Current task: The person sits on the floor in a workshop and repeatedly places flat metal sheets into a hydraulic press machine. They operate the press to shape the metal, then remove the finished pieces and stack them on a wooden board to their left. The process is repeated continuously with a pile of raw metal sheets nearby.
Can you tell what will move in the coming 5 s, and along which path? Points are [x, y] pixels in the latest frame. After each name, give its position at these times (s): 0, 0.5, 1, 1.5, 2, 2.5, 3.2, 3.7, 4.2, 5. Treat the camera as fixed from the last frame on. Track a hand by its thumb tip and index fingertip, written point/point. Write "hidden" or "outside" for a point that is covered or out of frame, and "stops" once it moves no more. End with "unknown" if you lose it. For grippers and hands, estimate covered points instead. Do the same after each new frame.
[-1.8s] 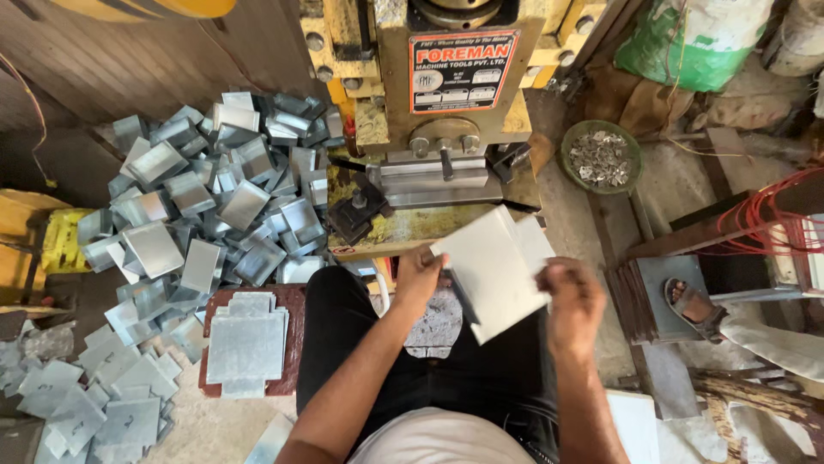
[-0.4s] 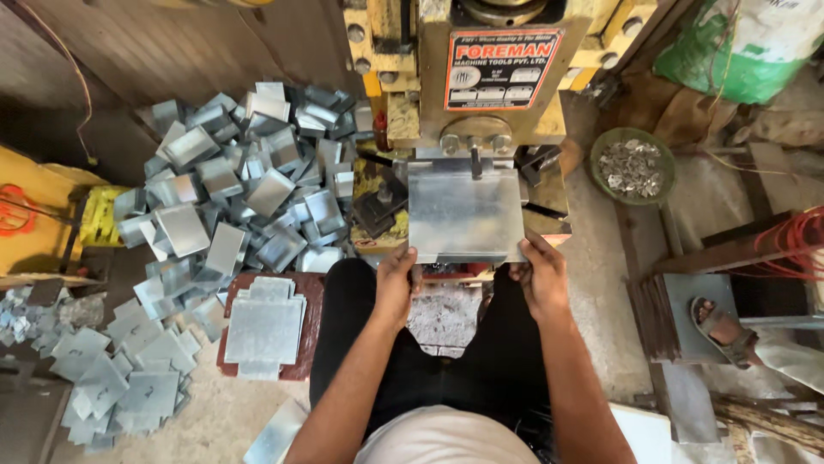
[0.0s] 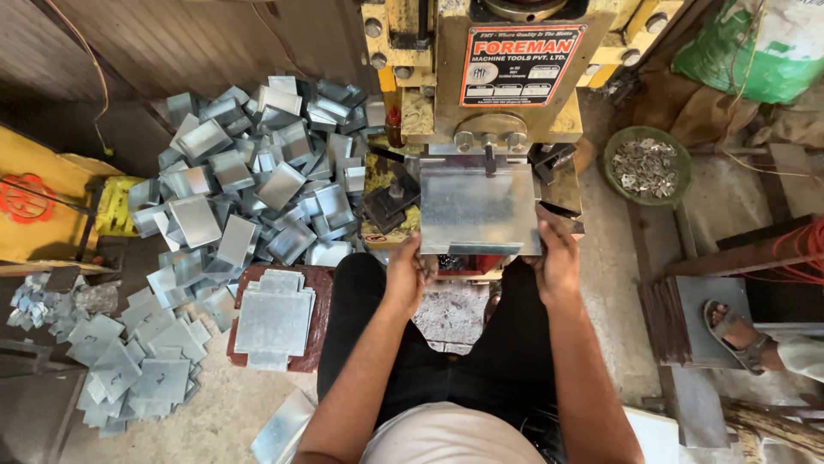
notched galvanized metal sheet: [478, 206] [475, 207] [489, 210] [476, 204] [478, 201] [481, 180] [465, 242] [477, 191] [479, 188] [486, 214]
left hand: [414, 233]/[430, 245] [398, 228]/[435, 220] [445, 240]/[448, 228] [433, 242]/[437, 229] [440, 277]/[464, 281] [474, 235]/[475, 240] [416, 225]/[437, 232] [454, 240]/[424, 206] [441, 226]/[426, 197] [432, 249]/[426, 234]
right hand: [543, 222]/[533, 207] [540, 201]/[522, 218] [504, 240]/[506, 226] [488, 244]/[478, 251] [489, 243]/[483, 244] [499, 252]/[498, 247] [529, 242]/[525, 202] [493, 239]/[535, 210] [502, 224]/[528, 199] [536, 229]/[531, 216]

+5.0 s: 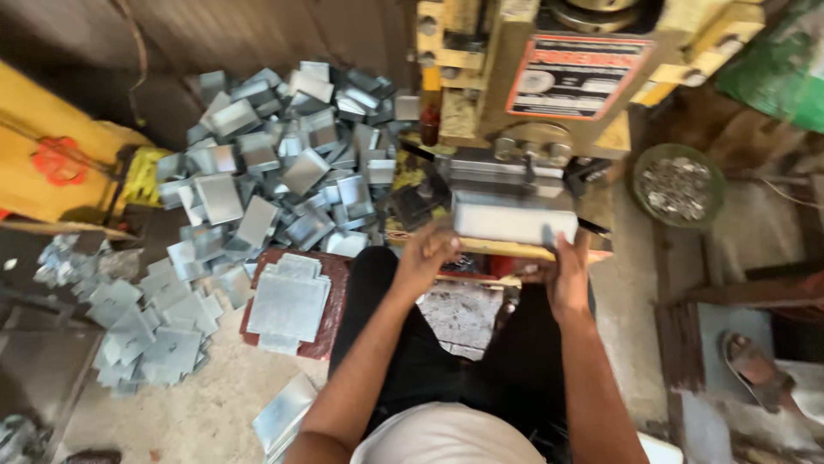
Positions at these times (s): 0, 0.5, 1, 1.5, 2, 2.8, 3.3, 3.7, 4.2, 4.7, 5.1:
notched galvanized metal sheet: [512, 217] [423, 272] [240, 232] [253, 209] stops
notched galvanized metal sheet: [287, 305] [287, 305] [287, 305] [283, 303] [267, 302] [426, 232] [513, 256] [491, 219] [498, 206] [511, 194] [502, 188]
left hand: [456, 246]/[450, 229] [383, 288]/[383, 281] [284, 304]/[240, 310] [304, 346]/[257, 328] [285, 337]/[273, 331] [410, 304]/[405, 285] [502, 326]/[506, 296] [440, 244]/[443, 234] [444, 229]/[450, 218] [417, 211]/[453, 213] [436, 214]/[469, 205]
right hand: [566, 239]/[562, 225] [464, 291]/[462, 260] [427, 308]/[421, 299] [433, 307]/[429, 295] [422, 297]/[416, 290] [494, 283]/[489, 265] [512, 307]/[502, 295] [526, 258]/[525, 240] [541, 238]/[553, 214] [595, 232]/[558, 220] [570, 201]/[562, 206]

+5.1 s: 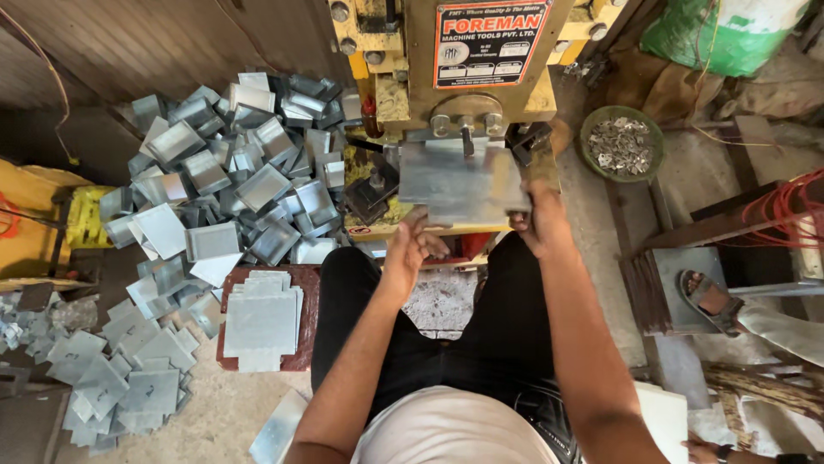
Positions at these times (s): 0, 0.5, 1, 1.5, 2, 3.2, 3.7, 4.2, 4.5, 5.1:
notched galvanized metal sheet: [462, 180] [472, 220] [466, 200] [467, 198] [466, 189] [459, 188] [466, 177] [480, 206] [461, 174] [462, 176]
left hand: [399, 220]/[432, 204] [468, 257]/[459, 239] [420, 239]/[420, 231] [408, 229]/[423, 230] [396, 213]/[437, 239] [434, 276]/[453, 267] [469, 200]/[475, 217] [381, 207]/[430, 207] [425, 214]/[410, 190] [422, 212]/[399, 183]
right hand: [530, 182]/[523, 188] [490, 358]/[466, 357] [524, 242]/[518, 223] [547, 221]/[525, 208] [536, 188]/[524, 192] [472, 229]/[469, 232] [518, 225]/[486, 231] [521, 214]/[532, 189] [473, 216]/[511, 182] [483, 205]/[512, 179]

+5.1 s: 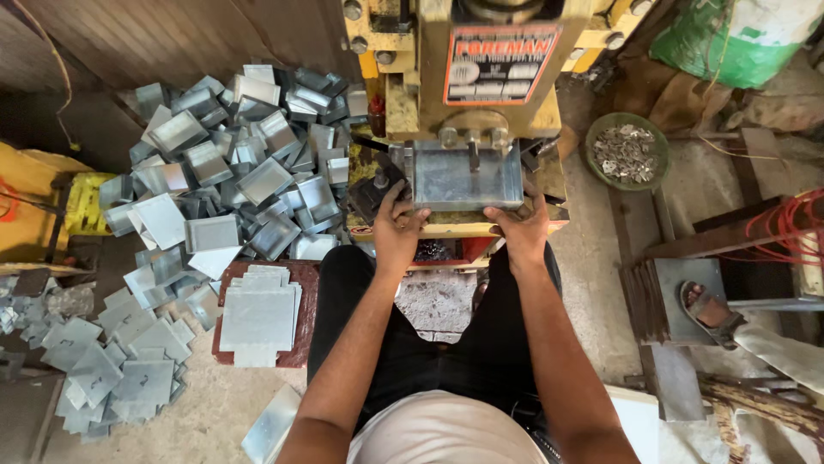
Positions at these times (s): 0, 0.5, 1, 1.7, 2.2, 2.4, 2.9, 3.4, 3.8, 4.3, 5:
notched galvanized metal sheet: [466, 178] [478, 174] [429, 252] [254, 179] stops
notched galvanized metal sheet: [259, 317] [259, 317] [259, 317] [243, 324] [258, 323] [258, 321] [259, 332] [216, 292] [365, 240] [449, 223] [460, 203]
left hand: [427, 213]/[404, 184] [424, 213]/[414, 191] [372, 275]/[371, 273] [266, 339]/[218, 348] [291, 362]/[235, 353] [289, 358]/[234, 355] [296, 362]/[265, 366] [228, 345]/[225, 334] [347, 324]/[350, 290] [426, 285]/[424, 256] [409, 230]/[415, 219]
right hand: [488, 207]/[517, 182] [505, 209]/[519, 181] [451, 258]/[464, 226] [433, 296]/[427, 279] [385, 296]/[378, 278] [388, 296]/[381, 279] [392, 295]/[387, 280] [408, 287]/[401, 274] [467, 289]/[440, 270] [505, 258]/[505, 249] [522, 230]/[521, 211]

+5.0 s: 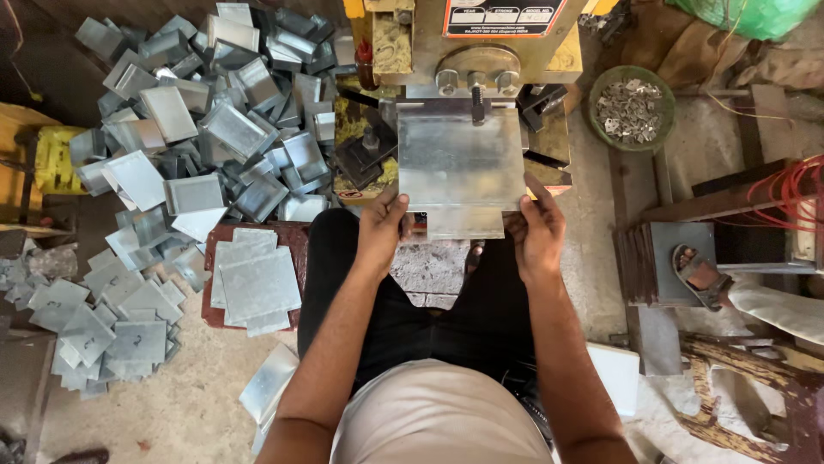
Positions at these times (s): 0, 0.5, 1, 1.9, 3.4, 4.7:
notched galvanized metal sheet: [461, 168] [462, 160] [479, 153] [460, 154] [460, 151] [472, 207]
left hand: [405, 197]/[411, 184] [375, 184]/[409, 183] [393, 190]/[429, 173] [403, 198]/[413, 198] [418, 191]/[414, 174] [432, 215]/[439, 224]
right hand: [527, 199]/[526, 178] [565, 189]/[524, 171] [540, 164]/[532, 159] [517, 199]/[524, 174] [477, 200]/[459, 208] [572, 199]/[509, 185]

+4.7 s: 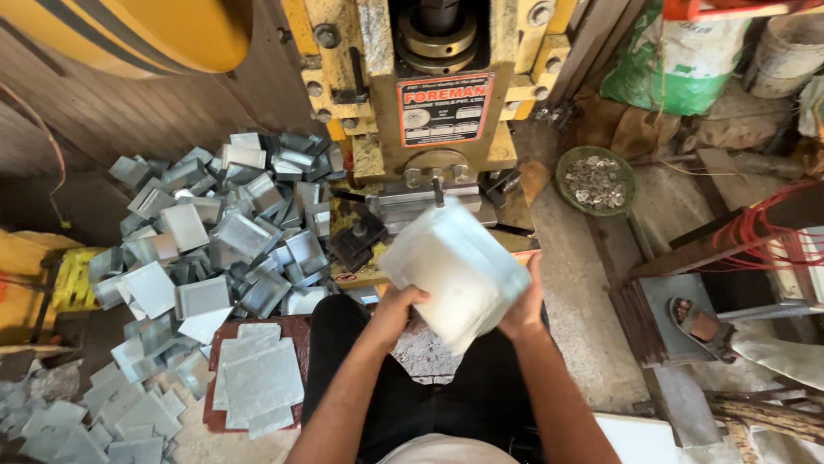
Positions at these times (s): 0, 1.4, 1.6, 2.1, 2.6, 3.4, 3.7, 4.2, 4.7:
notched galvanized metal sheet: [455, 273] [436, 215] [438, 209] [448, 257] [241, 255] [159, 291] stops
notched galvanized metal sheet: [264, 380] [264, 380] [264, 380] [264, 380] [264, 380] [252, 392] [212, 371] [359, 282] [391, 264]
left hand: [419, 284]/[427, 291] [396, 252]/[375, 236] [392, 245]/[371, 231] [385, 278]/[400, 288] [269, 319]/[270, 310] [242, 412]/[237, 416] [216, 362]/[208, 354] [350, 338]/[358, 330] [351, 312]/[348, 295]
right hand: [540, 257]/[485, 251] [462, 242]/[484, 213] [463, 241]/[498, 210] [494, 247]/[496, 244] [387, 342]/[372, 305] [390, 340]/[384, 332] [396, 334]/[387, 328] [446, 295]/[412, 305] [421, 342]/[420, 307]

